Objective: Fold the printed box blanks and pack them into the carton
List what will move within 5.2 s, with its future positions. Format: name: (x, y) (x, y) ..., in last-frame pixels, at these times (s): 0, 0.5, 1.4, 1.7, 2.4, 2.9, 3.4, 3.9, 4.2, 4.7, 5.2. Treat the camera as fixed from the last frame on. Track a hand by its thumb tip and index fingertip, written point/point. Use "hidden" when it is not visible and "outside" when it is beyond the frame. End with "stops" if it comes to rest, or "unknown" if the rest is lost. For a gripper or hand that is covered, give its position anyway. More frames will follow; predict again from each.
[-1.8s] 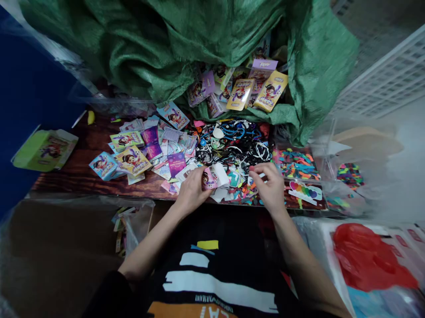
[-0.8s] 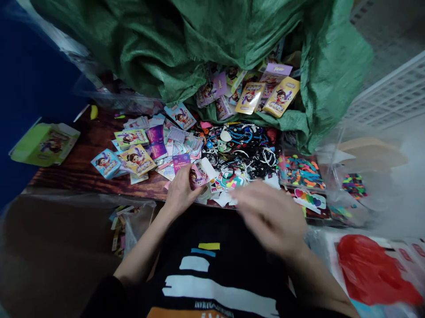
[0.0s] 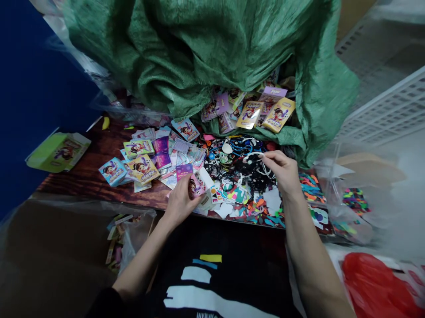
pink printed box: (198, 185) (195, 184) (210, 185) (208, 188) (207, 184) stops
white pendant on white cord: (258, 156) (247, 162) (237, 180) (227, 179) (212, 177) (213, 173) (213, 174) (217, 172) (217, 174) (220, 181) (216, 178)
left hand: (199, 193)/(194, 174) (198, 194)/(191, 175) (209, 196)/(207, 177) (207, 197)/(207, 179) (207, 193)/(204, 175) (209, 190)/(204, 172) (208, 190)/(204, 172) (207, 188)/(206, 171) (207, 190)/(207, 172) (206, 192)/(206, 170) (208, 192)/(201, 164)
right hand: (262, 159)/(263, 159) (238, 149)/(245, 153) (238, 178)/(241, 181) (217, 183)/(213, 188) (216, 177)/(216, 178) (215, 178)/(213, 171) (219, 177)/(216, 167) (210, 184)/(211, 187) (214, 182)/(213, 183) (229, 183)/(225, 188) (224, 173)/(216, 167)

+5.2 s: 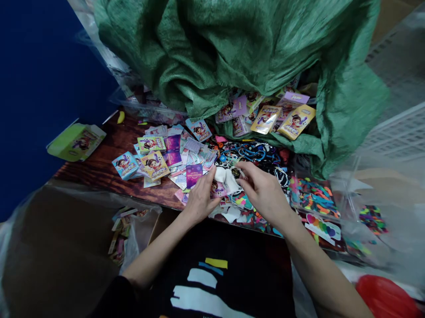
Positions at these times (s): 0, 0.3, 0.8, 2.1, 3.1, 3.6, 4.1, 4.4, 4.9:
pink printed box: (220, 187) (222, 188) (222, 191) (228, 180) (235, 183) (233, 180) (230, 189) (237, 195) (238, 200)
left hand: (219, 195)/(215, 166) (218, 195)/(221, 169) (218, 197)/(222, 175) (221, 189)/(227, 169) (228, 189)/(234, 167) (223, 187)/(231, 166) (227, 189)/(226, 172) (230, 191)/(234, 178) (232, 196)/(234, 184)
right hand: (240, 178)/(232, 170) (227, 182)/(222, 180) (227, 182)/(224, 186) (236, 175)/(231, 175) (249, 183)/(239, 182) (240, 183)/(234, 186) (237, 178)/(232, 184) (247, 182)/(239, 181) (248, 187)/(246, 192)

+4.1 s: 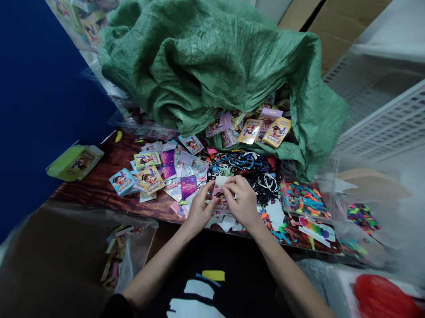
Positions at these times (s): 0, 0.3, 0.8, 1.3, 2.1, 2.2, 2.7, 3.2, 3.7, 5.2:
pink printed box: (220, 196) (226, 201) (227, 207) (226, 208) (226, 212) (226, 212) (214, 185) (266, 203) (147, 169) (164, 196)
light blue printed box: (191, 144) (191, 144) (191, 144) (191, 144) (191, 144) (191, 144) (191, 144) (191, 144) (191, 144) (199, 186)
left hand: (218, 197)/(216, 181) (220, 198)/(223, 186) (223, 203)/(224, 192) (223, 206)/(219, 186) (222, 206)/(221, 189) (222, 206)/(224, 193) (209, 182)/(202, 166) (257, 192)/(252, 174) (142, 167)/(132, 159) (206, 199)/(201, 180)
right hand: (224, 185)/(221, 192) (234, 188)/(227, 188) (236, 193)/(234, 198) (229, 194)/(229, 193) (234, 199)/(231, 202) (234, 200)/(229, 200) (215, 210)/(208, 213) (157, 218)/(157, 218) (208, 206)/(212, 209) (229, 186)/(226, 186)

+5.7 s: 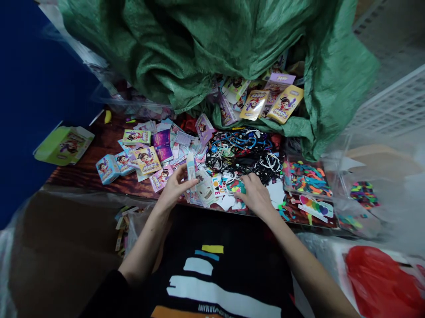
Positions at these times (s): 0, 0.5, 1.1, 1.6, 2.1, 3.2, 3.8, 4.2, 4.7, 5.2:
light blue printed box: (191, 170) (183, 178) (194, 192) (177, 184) (177, 184) (196, 188) (201, 181) (206, 176) (206, 180) (205, 181)
green and white sticker: (238, 186) (241, 170) (209, 180) (189, 167) (190, 168) (219, 158) (221, 169) (227, 165) (223, 169) (221, 169)
small pale printed card: (205, 187) (205, 187) (205, 187) (205, 187) (205, 192) (222, 159) (222, 159) (222, 159) (220, 162) (220, 165)
left hand: (199, 179)/(194, 164) (188, 186)/(186, 171) (186, 203)/(200, 188) (174, 193)/(180, 182) (176, 193)/(182, 182) (193, 203)/(203, 186) (195, 194)/(204, 179) (202, 188)/(212, 175) (202, 192)/(211, 181) (201, 192)/(210, 182)
right hand: (236, 191)/(238, 181) (253, 171)/(249, 173) (218, 177)/(206, 180) (203, 191)/(199, 183) (210, 191)/(206, 184) (222, 161)/(225, 161) (224, 165)/(226, 167) (227, 162)/(234, 157) (228, 163)/(228, 167) (225, 167)/(225, 164)

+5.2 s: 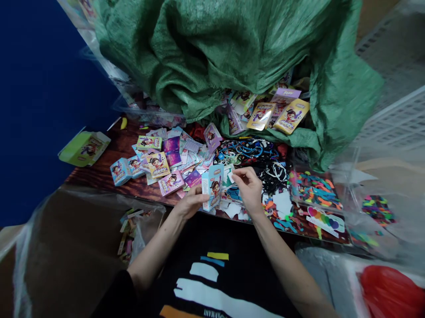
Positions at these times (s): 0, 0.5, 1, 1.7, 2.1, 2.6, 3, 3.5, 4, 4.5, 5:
light blue printed box: (212, 187) (220, 187) (223, 186) (224, 184) (229, 184) (228, 183) (223, 189) (218, 186) (234, 191) (228, 187) (226, 189)
green and white sticker: (229, 177) (248, 172) (239, 179) hidden hidden hidden hidden hidden hidden hidden hidden
small pale printed card: (228, 172) (250, 169) (241, 177) hidden hidden hidden hidden hidden hidden hidden hidden
small orange and teal trinkets: hidden hidden hidden hidden hidden hidden (272, 206) (277, 201) (278, 190) (231, 188) (229, 191)
left hand: (210, 198)/(218, 189) (221, 205)/(222, 181) (217, 194)/(221, 176) (216, 194)/(222, 176) (225, 193)/(229, 174) (231, 196)/(224, 176) (224, 199)/(222, 178) (223, 199)/(217, 176) (228, 201)/(231, 180) (220, 197)/(225, 178) (222, 199)/(222, 179)
right hand: (233, 174)/(233, 172) (251, 171)/(251, 171) (241, 176)/(243, 181) (229, 183)/(227, 190) (236, 181)/(231, 184) (281, 192)/(275, 193) (279, 209)/(273, 212) (279, 201)/(279, 204) (278, 191)/(279, 195) (250, 185)/(243, 182) (293, 173)/(291, 177)

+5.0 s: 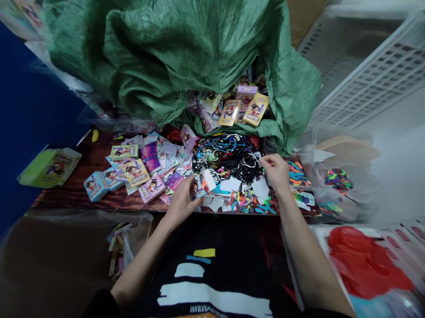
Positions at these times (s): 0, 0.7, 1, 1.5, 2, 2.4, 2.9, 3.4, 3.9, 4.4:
black pendant on white cord: (253, 161) (238, 170) (235, 163) (226, 169) (201, 179) (201, 179) (197, 180) (202, 179) hidden hidden
left hand: (200, 195)/(197, 176) (199, 197)/(196, 178) (200, 197)/(195, 178) (201, 195)/(199, 175) (191, 196)/(195, 177) (192, 193)/(193, 174) (190, 193)/(193, 174) (191, 191)/(191, 173) (195, 194)/(195, 175) (195, 193)/(194, 174)
right hand: (259, 160)/(258, 163) (235, 167)/(242, 173) (234, 164)/(234, 162) (223, 168)/(231, 165) (204, 186)/(202, 192) (202, 184)/(200, 187) (201, 188)/(198, 186) (206, 188)/(199, 186) (199, 190)/(193, 184) (204, 184)/(197, 175)

